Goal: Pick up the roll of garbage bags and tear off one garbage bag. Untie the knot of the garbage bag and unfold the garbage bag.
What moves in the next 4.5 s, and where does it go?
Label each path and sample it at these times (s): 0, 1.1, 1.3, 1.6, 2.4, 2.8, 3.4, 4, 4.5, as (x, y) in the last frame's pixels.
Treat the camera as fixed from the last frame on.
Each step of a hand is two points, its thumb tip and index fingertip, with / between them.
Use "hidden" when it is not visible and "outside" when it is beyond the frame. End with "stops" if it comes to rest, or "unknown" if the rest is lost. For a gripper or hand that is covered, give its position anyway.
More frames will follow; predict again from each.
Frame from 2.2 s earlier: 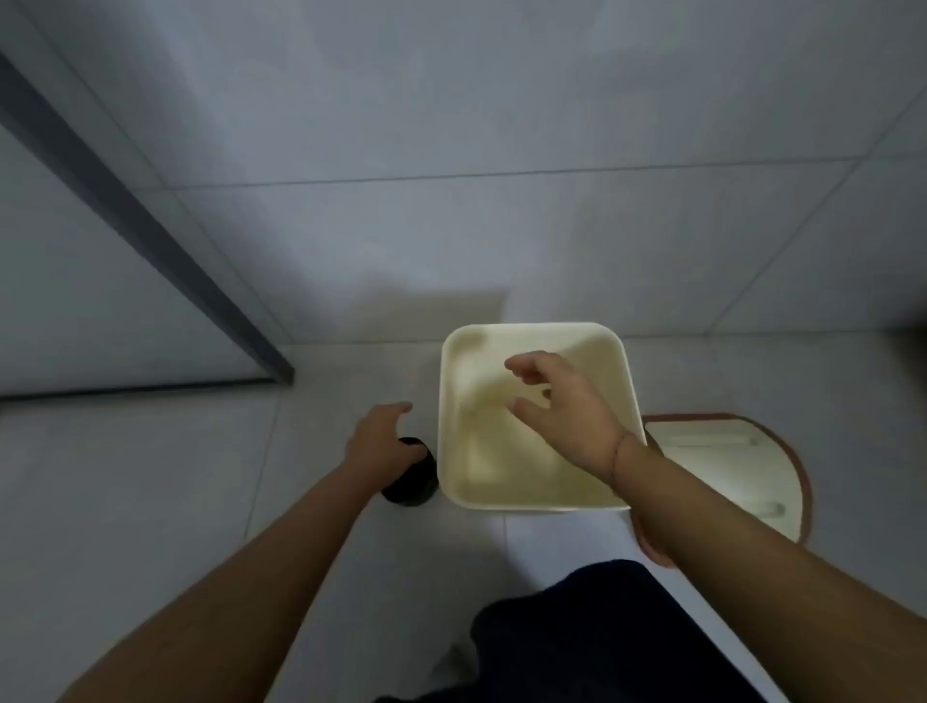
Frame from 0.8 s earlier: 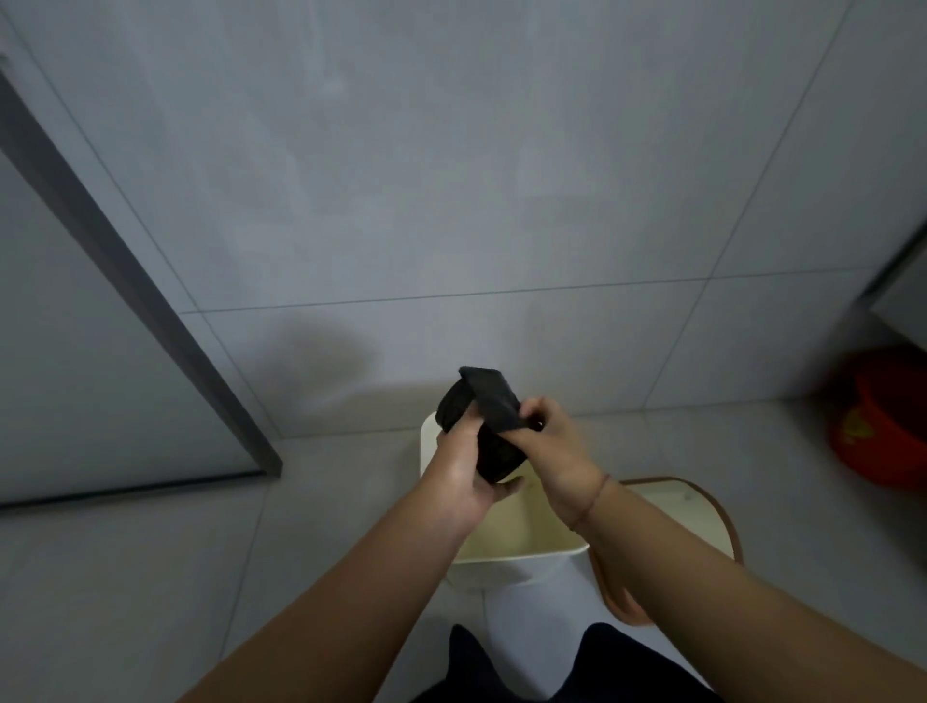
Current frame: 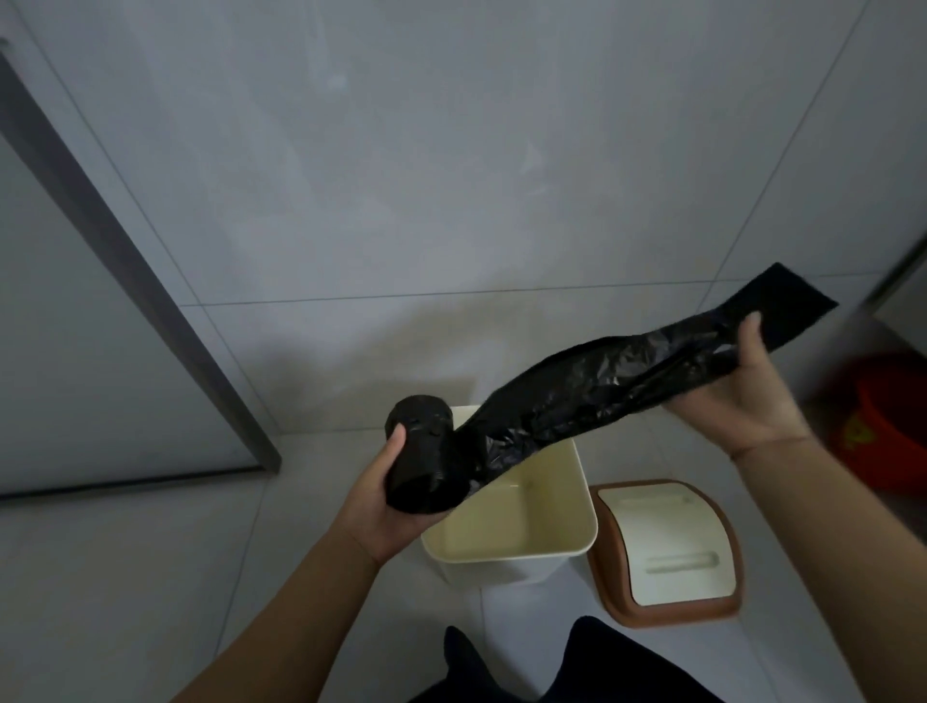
roll of black garbage bags: (424, 455) (449, 453) (451, 447) (453, 445) (464, 447) (470, 446) (372, 473) (392, 527) (395, 559)
single black garbage bag: (637, 370) (638, 395) (650, 392) (647, 406) (558, 477) (599, 517) (592, 502) (568, 501) (544, 477)
left hand: (418, 426)/(460, 431) (436, 411)/(479, 429) (439, 416)/(471, 425) (465, 435)/(479, 430) (464, 452)/(485, 431) (475, 444)/(483, 420) (377, 479)/(348, 431) (392, 545)/(380, 528) (410, 395)/(418, 394)
right hand: (724, 312)/(657, 319) (696, 357)/(670, 339) (729, 352)/(697, 332) (734, 378)/(698, 366) (527, 423)/(540, 452) (531, 422)/(539, 450) (537, 419)/(539, 427) (508, 419)/(507, 427) (511, 374)/(527, 390)

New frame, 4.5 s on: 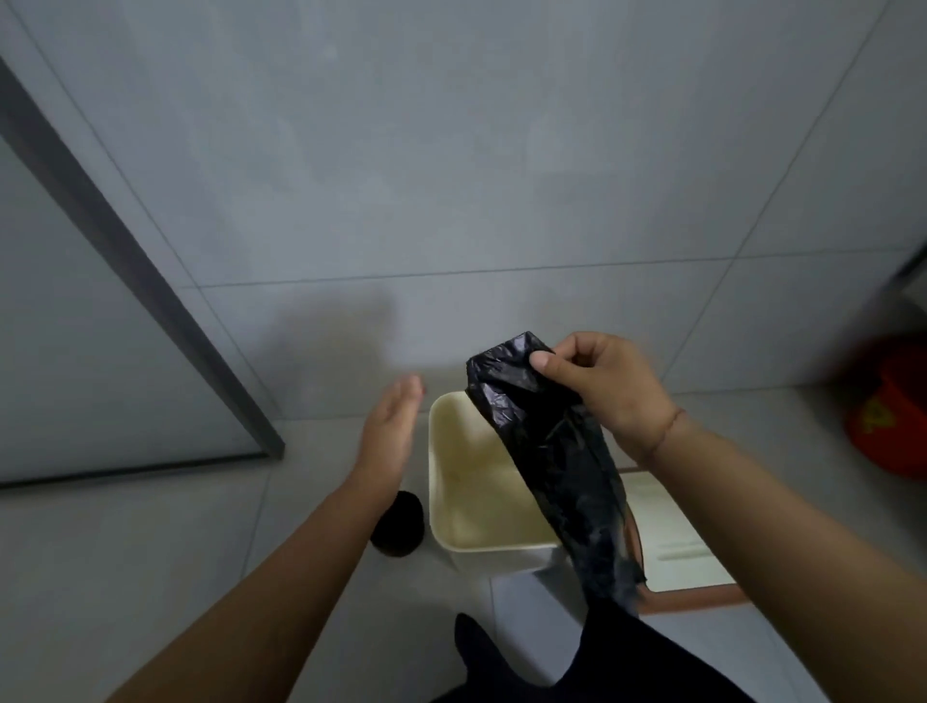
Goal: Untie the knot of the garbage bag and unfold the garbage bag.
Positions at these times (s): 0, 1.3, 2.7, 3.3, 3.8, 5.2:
single black garbage bag: (565, 464) (568, 393) (530, 452) (563, 446) (562, 450) (554, 362)
left hand: (418, 376)/(426, 375) (495, 386)/(487, 309) (557, 310)/(573, 326) (592, 272)/(594, 301) (605, 272)/(602, 264) (396, 271)/(413, 306)
right hand: (528, 353)/(546, 370) (575, 369)/(610, 404) (584, 325)/(575, 341) (562, 321)/(556, 334) (569, 299)/(596, 332) (690, 268)/(713, 302)

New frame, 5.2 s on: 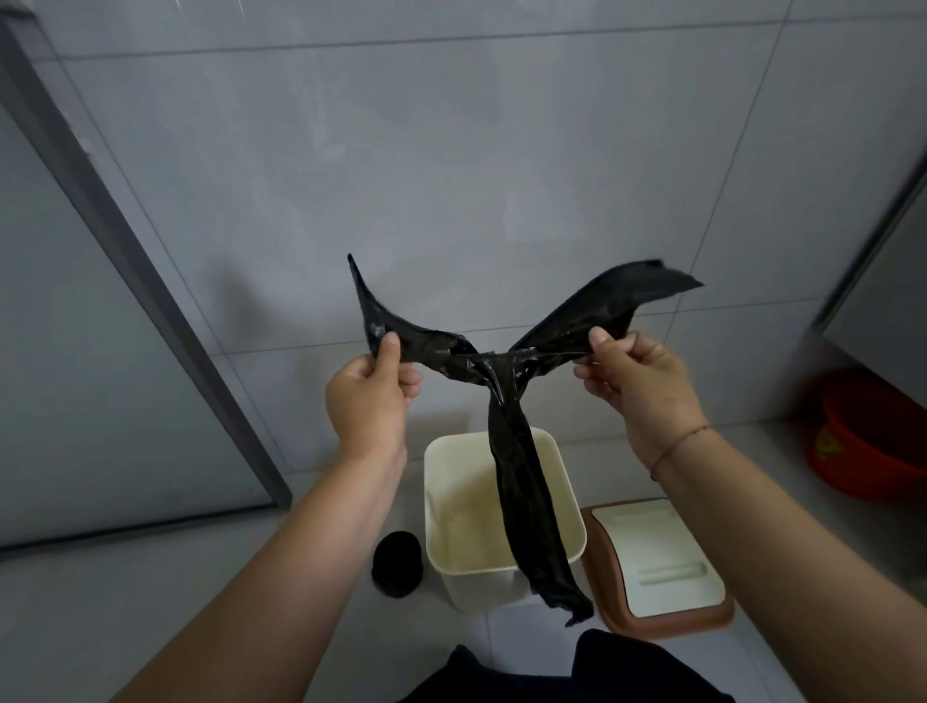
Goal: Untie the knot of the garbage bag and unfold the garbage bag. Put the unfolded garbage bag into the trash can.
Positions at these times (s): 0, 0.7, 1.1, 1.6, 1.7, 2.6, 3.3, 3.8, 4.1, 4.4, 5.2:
single black garbage bag: (507, 399) (521, 393) (496, 400) (470, 435) (479, 434) (490, 428) (503, 414) (501, 428) (509, 445) (520, 460) (499, 471)
left hand: (394, 340)/(407, 364) (513, 355)/(507, 382) (421, 374)/(441, 371) (436, 333)/(441, 371) (491, 401)/(475, 403) (380, 416)/(392, 407) (443, 390)/(479, 396) (456, 451)/(459, 445) (368, 471)/(372, 462) (469, 494)/(426, 431) (405, 451)/(409, 451)
right hand: (592, 330)/(607, 352) (537, 333)/(555, 350) (577, 346)/(589, 344) (525, 432)/(528, 404) (549, 412)/(559, 408) (597, 410)/(611, 415) (542, 431)/(535, 434) (555, 437)/(552, 444) (639, 447)/(626, 438) (607, 427)/(602, 418) (596, 435)/(595, 437)

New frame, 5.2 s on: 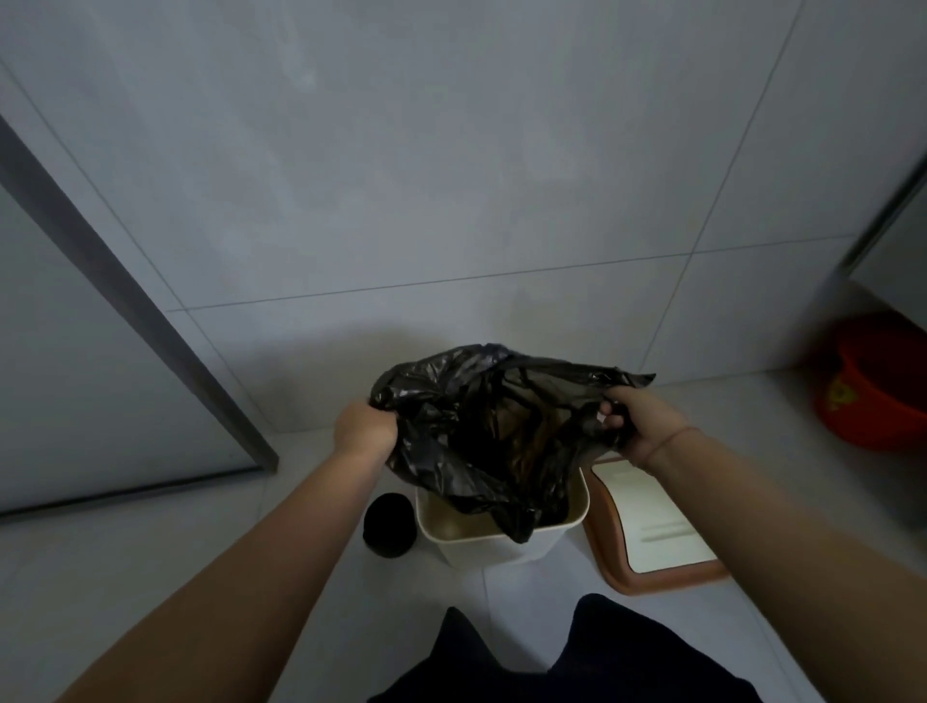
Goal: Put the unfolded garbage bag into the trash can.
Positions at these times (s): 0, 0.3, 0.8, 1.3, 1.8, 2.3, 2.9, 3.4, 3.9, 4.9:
single black garbage bag: (495, 435) (500, 444) (485, 448) (503, 461) (501, 465) (496, 466) (491, 458) (499, 460) (505, 483) (498, 469)
cream plastic trash can: (501, 507) (501, 507) (501, 507) (501, 507) (501, 507) (501, 507) (501, 507) (501, 507) (507, 496) (501, 470)
left hand: (391, 415)/(396, 415) (424, 444)/(421, 448) (504, 472)/(499, 434) (509, 513)/(499, 464) (446, 424)/(421, 379) (429, 428)/(422, 421) (418, 399)/(413, 385) (424, 546)/(476, 483) (432, 563)/(410, 539) (409, 520)/(406, 529)
right hand: (604, 394)/(603, 396) (582, 394)/(589, 411) (560, 416)/(556, 424) (564, 406)/(560, 415) (588, 404)/(625, 385) (550, 395)/(560, 399) (557, 386)/(559, 384) (572, 542)/(532, 475) (585, 549)/(603, 526) (566, 549)/(580, 529)

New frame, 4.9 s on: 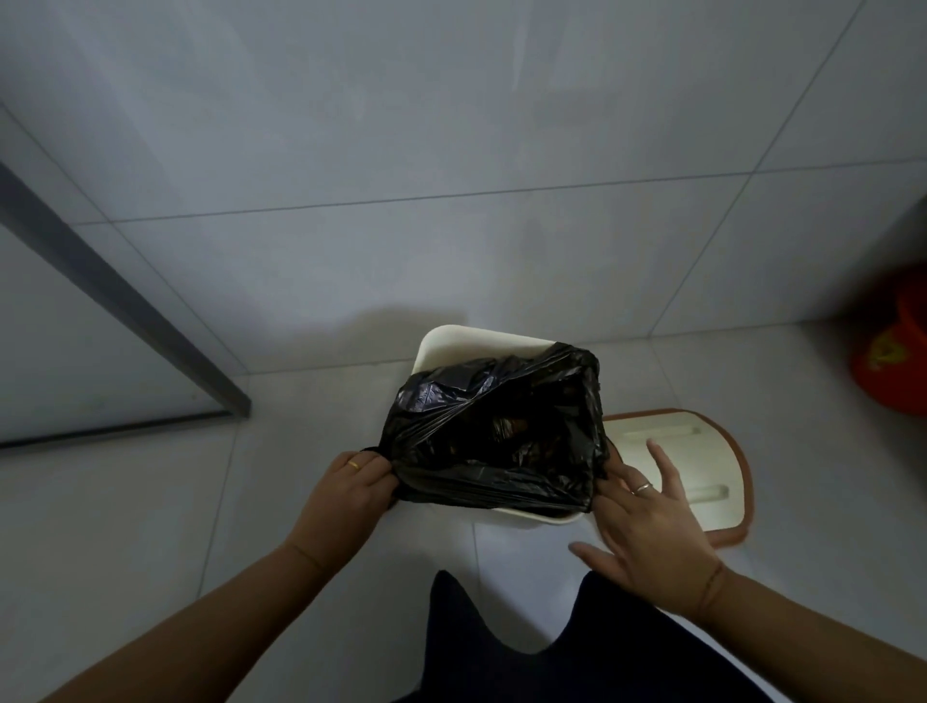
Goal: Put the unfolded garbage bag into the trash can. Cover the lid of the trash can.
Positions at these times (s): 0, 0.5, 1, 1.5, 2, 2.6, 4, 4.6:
single black garbage bag: (497, 431) (500, 431) (506, 423) (506, 429) (499, 419) (500, 421) (496, 418) (487, 415)
left hand: (390, 486)/(386, 494) (406, 477)/(411, 469) (398, 476)/(392, 472) (451, 427)/(410, 339) (444, 338)/(435, 310) (435, 331)/(448, 330) (427, 415)/(395, 386) (786, 394)/(744, 394)
right hand: (573, 527)/(590, 501) (560, 507)/(599, 492) (592, 491)/(605, 494) (593, 368)/(612, 334) (577, 343)/(574, 323) (569, 331)/(554, 332) (602, 432)/(603, 404) (854, 392)/(824, 383)

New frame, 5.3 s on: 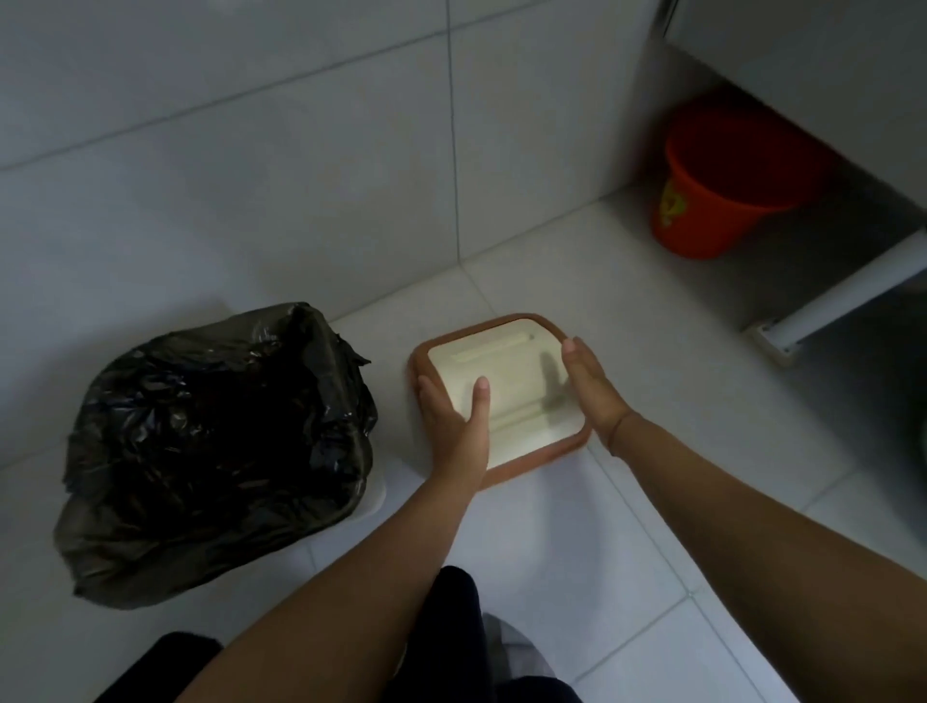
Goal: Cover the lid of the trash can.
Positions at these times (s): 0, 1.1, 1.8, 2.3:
cream swing lid with brown rim: (501, 397) (139, 488) (196, 440) (204, 431)
left hand: (482, 376)/(419, 371) outside outside/(37, 387) (43, 432)/(95, 455)
right hand: (570, 338)/(575, 334) (140, 375)/(176, 362) (262, 353)/(292, 350) (262, 349)/(273, 363)

